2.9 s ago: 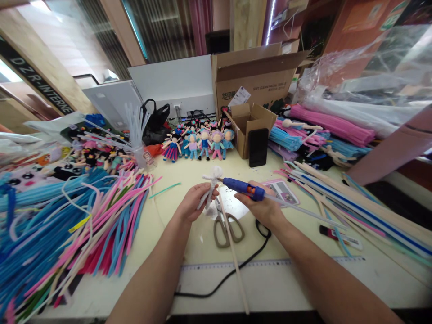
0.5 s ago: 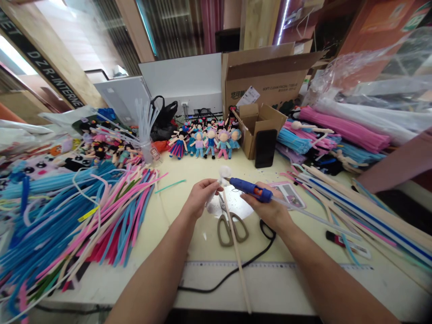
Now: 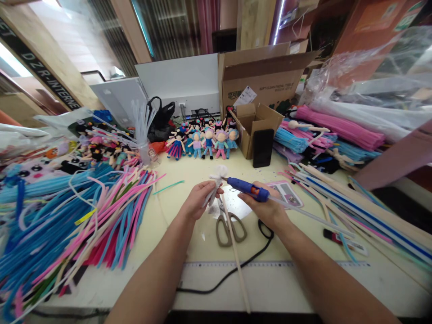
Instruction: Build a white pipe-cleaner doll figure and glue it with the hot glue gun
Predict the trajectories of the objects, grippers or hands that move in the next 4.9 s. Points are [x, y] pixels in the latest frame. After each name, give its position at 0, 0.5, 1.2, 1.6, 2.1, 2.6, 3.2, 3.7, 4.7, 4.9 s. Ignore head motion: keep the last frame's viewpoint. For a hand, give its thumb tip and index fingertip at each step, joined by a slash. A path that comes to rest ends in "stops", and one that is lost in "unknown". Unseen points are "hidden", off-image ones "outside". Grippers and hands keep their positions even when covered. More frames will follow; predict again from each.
blue hot glue gun: [249, 188] [249, 187] [255, 182] [253, 185] [257, 183] [242, 194] [242, 192] [249, 185] [279, 194] [281, 198]
left hand: [217, 182]/[221, 185] [217, 182]/[221, 185] [212, 180]/[217, 182] [215, 180]/[219, 183] [213, 182]/[209, 182] [219, 187]/[212, 186] [220, 187]/[212, 187] [218, 184]/[212, 185] [218, 184]/[216, 180] [216, 184]/[214, 180]
right hand: [240, 193]/[252, 199] [240, 192]/[250, 198] [244, 188]/[249, 191] [243, 190]/[251, 194] [248, 189]/[249, 191] [236, 198]/[241, 198] [236, 197]/[242, 198] [244, 189]/[247, 194] [272, 199]/[276, 195] [279, 205]/[282, 200]

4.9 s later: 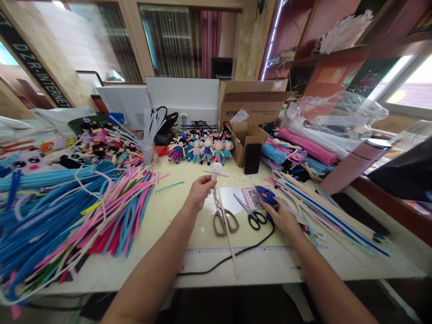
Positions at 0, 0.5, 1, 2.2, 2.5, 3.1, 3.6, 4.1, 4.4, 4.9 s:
white pipe-cleaner doll figure: [215, 173] [212, 175] [211, 176] [214, 184] [215, 184] [216, 185] [217, 185] [217, 184] stops
long cream pipe cleaner: [227, 231] [227, 231] [233, 229] [222, 187] [222, 188] [223, 188] [224, 187] [226, 187] [248, 223] [247, 223]
left hand: [219, 180]/[215, 179] [214, 183]/[211, 182] [210, 180]/[207, 180] [211, 186]/[211, 184] [212, 186]/[212, 185] [213, 187]/[215, 181] [213, 187]/[216, 182] [212, 188]/[215, 182] [211, 187]/[215, 181] [210, 185]/[212, 180]
right hand: [265, 202]/[268, 200] [248, 208]/[246, 211] [226, 197]/[226, 199] [223, 190]/[218, 187] [222, 191]/[217, 188] [223, 191]/[217, 186] [223, 190]/[218, 186] [222, 188]/[221, 188] stops

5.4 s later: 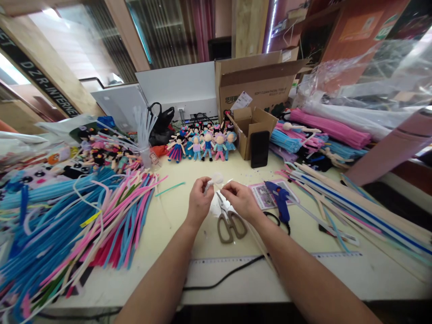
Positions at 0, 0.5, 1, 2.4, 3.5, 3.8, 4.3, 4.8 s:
long cream pipe cleaner: [254, 234] [258, 234] [261, 234] [263, 235] [222, 188] [221, 188] [220, 188] [218, 188]
left hand: [211, 186]/[211, 182] [215, 187]/[215, 184] [219, 190]/[219, 189] [220, 190]/[215, 187] [219, 187]/[212, 186] stops
right hand: [222, 191]/[222, 194] [225, 188]/[227, 192] [227, 187]/[230, 189] [228, 187]/[229, 189] [222, 190]/[216, 185] stops

